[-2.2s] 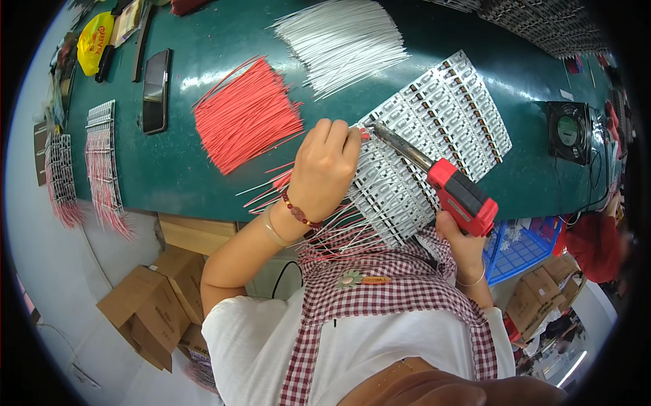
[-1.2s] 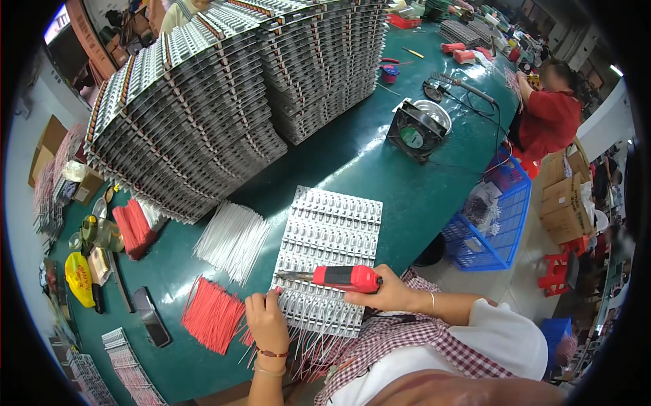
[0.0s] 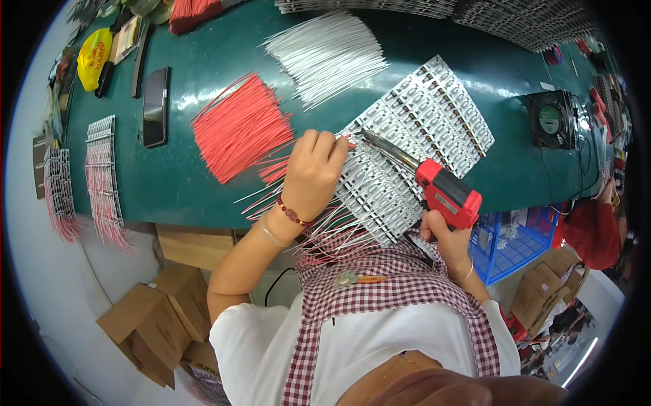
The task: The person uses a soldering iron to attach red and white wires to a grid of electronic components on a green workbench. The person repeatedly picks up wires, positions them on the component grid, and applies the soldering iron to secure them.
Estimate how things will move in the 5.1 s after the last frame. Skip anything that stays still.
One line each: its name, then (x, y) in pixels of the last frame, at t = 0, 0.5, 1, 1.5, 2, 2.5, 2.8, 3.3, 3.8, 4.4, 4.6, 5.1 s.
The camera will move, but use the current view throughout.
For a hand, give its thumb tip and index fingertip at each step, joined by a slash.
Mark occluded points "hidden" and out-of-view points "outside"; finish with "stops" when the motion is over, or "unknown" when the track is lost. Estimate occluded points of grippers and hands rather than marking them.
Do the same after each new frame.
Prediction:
red and black soldering gun: (435, 181) (433, 181) (433, 180) (449, 182) (441, 191) (440, 192) (434, 191) (452, 193) (590, 211) (584, 209) (506, 197) (442, 197)
small bunch of red wires: (305, 159) (305, 161) (307, 159) (306, 159) (311, 167) (311, 167) (311, 167) (310, 166) (303, 164) (322, 175) stops
left hand: (336, 153)/(344, 141) (339, 152)/(345, 139) (337, 151)/(345, 138) (336, 151)/(344, 138) (341, 162)/(351, 146) (341, 159)/(351, 145) (340, 160)/(351, 144) (340, 159)/(349, 144) (328, 152)/(335, 144) (341, 169)/(354, 154) (344, 170)/(356, 152) (349, 167)/(358, 151)
right hand: (427, 210)/(425, 198) (420, 214)/(424, 208) (420, 215)/(424, 206) (436, 215)/(436, 198) (429, 221)/(431, 206) (428, 219)/(428, 223) (425, 219)/(427, 220) (440, 224)/(437, 206) (579, 223)/(570, 201) (568, 211)/(563, 185) (497, 227)/(484, 199) (428, 229)/(430, 216)

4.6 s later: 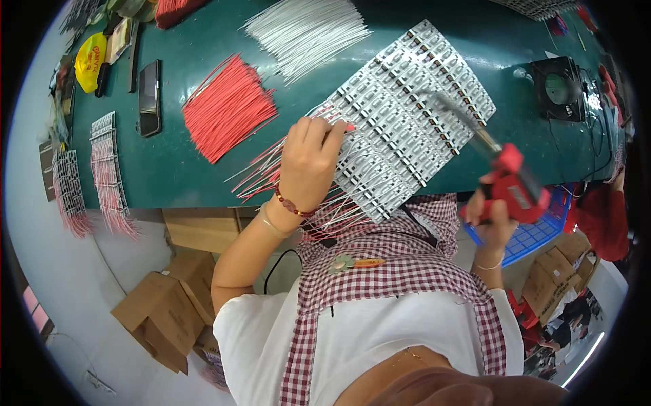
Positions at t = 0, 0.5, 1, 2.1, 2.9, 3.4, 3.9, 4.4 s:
red and black soldering gun: (511, 171) (442, 171) (440, 170) (445, 179) (456, 181) (449, 188) (454, 189) (453, 195)
small bunch of red wires: (307, 154) (312, 152) (312, 152) (318, 157) (317, 157) (325, 166) (323, 163) (331, 170)
left hand: (333, 142)/(343, 123) (338, 139)/(346, 122) (336, 139)/(345, 121) (342, 146)/(352, 129) (345, 143)/(352, 128) (347, 154)/(358, 134) (348, 151)/(356, 134) (353, 159)/(366, 143)
right hand: (501, 204)/(487, 173) (428, 205)/(430, 192) (429, 204)/(431, 195) (432, 210)/(435, 189) (437, 213)/(436, 198) (434, 216)/(437, 195) (437, 220)/(439, 198) (439, 225)/(441, 205)

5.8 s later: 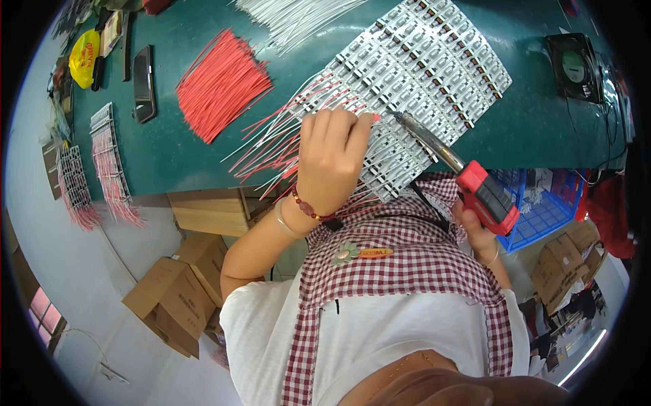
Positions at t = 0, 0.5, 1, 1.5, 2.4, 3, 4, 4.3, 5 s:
red and black soldering gun: (476, 183) (465, 182) (467, 184) (475, 186) (470, 189) (464, 190) (483, 194) (560, 194) (610, 189)
small bunch of red wires: (332, 145) (338, 153) stops
left hand: (358, 134)/(371, 119) (364, 140)/(375, 123) (364, 137)/(374, 124) (367, 133)/(372, 124) (369, 149)/(381, 131) (375, 148)/(379, 131) (367, 148)/(380, 130) (365, 148)/(377, 134) (370, 134)/(377, 132)
right hand: (454, 211)/(454, 198) (450, 211)/(452, 204) (451, 213)/(453, 205) (455, 216)/(454, 203) (456, 218)/(455, 204) (450, 219)/(451, 210) (459, 222)/(460, 207) (546, 219)/(538, 183) (596, 186)/(593, 166)

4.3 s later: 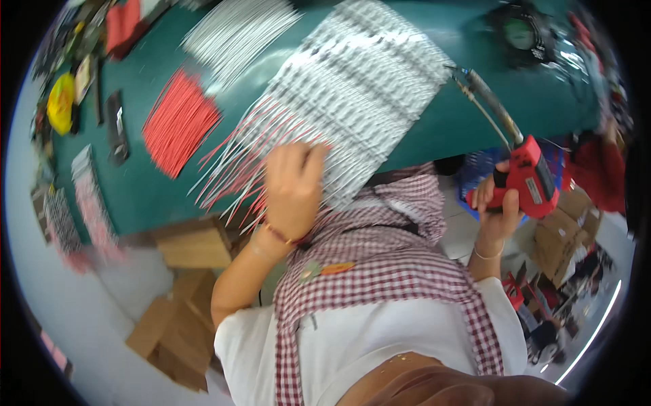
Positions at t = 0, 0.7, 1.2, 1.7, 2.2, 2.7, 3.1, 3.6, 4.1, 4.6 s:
red and black soldering gun: (527, 164) (585, 144) (426, 186) (428, 191) (423, 193) (436, 195) (438, 195) (440, 195) (437, 197) (442, 196)
small bunch of red wires: (290, 178) (292, 173) (294, 180) (296, 178) (298, 177) (297, 177) (305, 183) stops
left hand: (314, 163)/(323, 147) (318, 149)/(324, 146) (316, 159)/(327, 146) (319, 160)/(329, 144) (319, 160)/(329, 143) (318, 160)/(329, 143) (331, 161)/(334, 152) stops
right hand: (516, 194)/(501, 160) (569, 146)/(561, 127) (414, 220)/(414, 207) (413, 222)/(414, 209) (411, 222)/(412, 209) (417, 224)/(417, 214) (421, 225)/(422, 217) stops

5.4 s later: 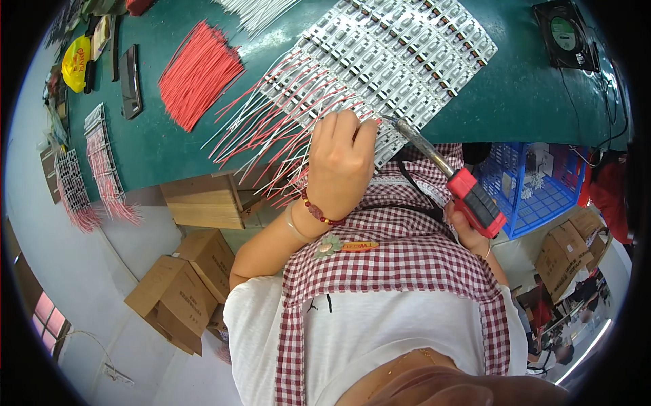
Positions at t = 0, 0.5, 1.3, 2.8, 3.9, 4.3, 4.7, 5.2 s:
red and black soldering gun: (465, 189) (462, 190) (469, 194) (471, 200) (477, 199) (477, 201) (468, 200) (465, 200)
small bunch of red wires: (338, 151) (338, 149) (346, 154) (351, 160) (297, 182) (356, 161) stops
left hand: (372, 129)/(372, 126) (372, 128)/(373, 126) (378, 136)/(382, 132) (384, 140)/(387, 138) (311, 167)/(312, 163) (383, 144)/(382, 144) (385, 137)/(383, 135) (384, 135)/(380, 130)

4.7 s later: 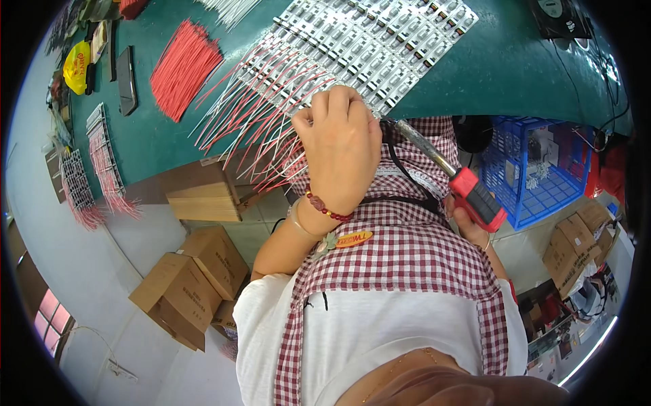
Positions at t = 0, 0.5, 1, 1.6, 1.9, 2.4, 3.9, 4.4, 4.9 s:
red and black soldering gun: (467, 187) (463, 187) (505, 174) (511, 19) (522, 64) (518, 64) (523, 66) (429, 52) (430, 66)
white component grid panel: (356, 44) (356, 44) (356, 44) (349, 45) (357, 64) (351, 68) stops
small bunch of white wires: hidden hidden hidden hidden hidden outside (246, 71) (262, 70) (264, 70)
left hand: (368, 119)/(364, 116) (366, 117)/(362, 112) (368, 117)/(363, 112) (348, 140)/(354, 116) (339, 123)/(324, 89) outside (274, 45)/(278, 35) (286, 55)/(296, 30) (289, 54)/(297, 31)
right hand: (445, 207)/(448, 197) (446, 205)/(448, 198) (492, 200)/(474, 164) (506, 32)/(482, 20) (512, 73)/(492, 58) (508, 73)/(489, 60) (527, 94)/(490, 74) (421, 92)/(413, 81) (414, 112)/(418, 105)

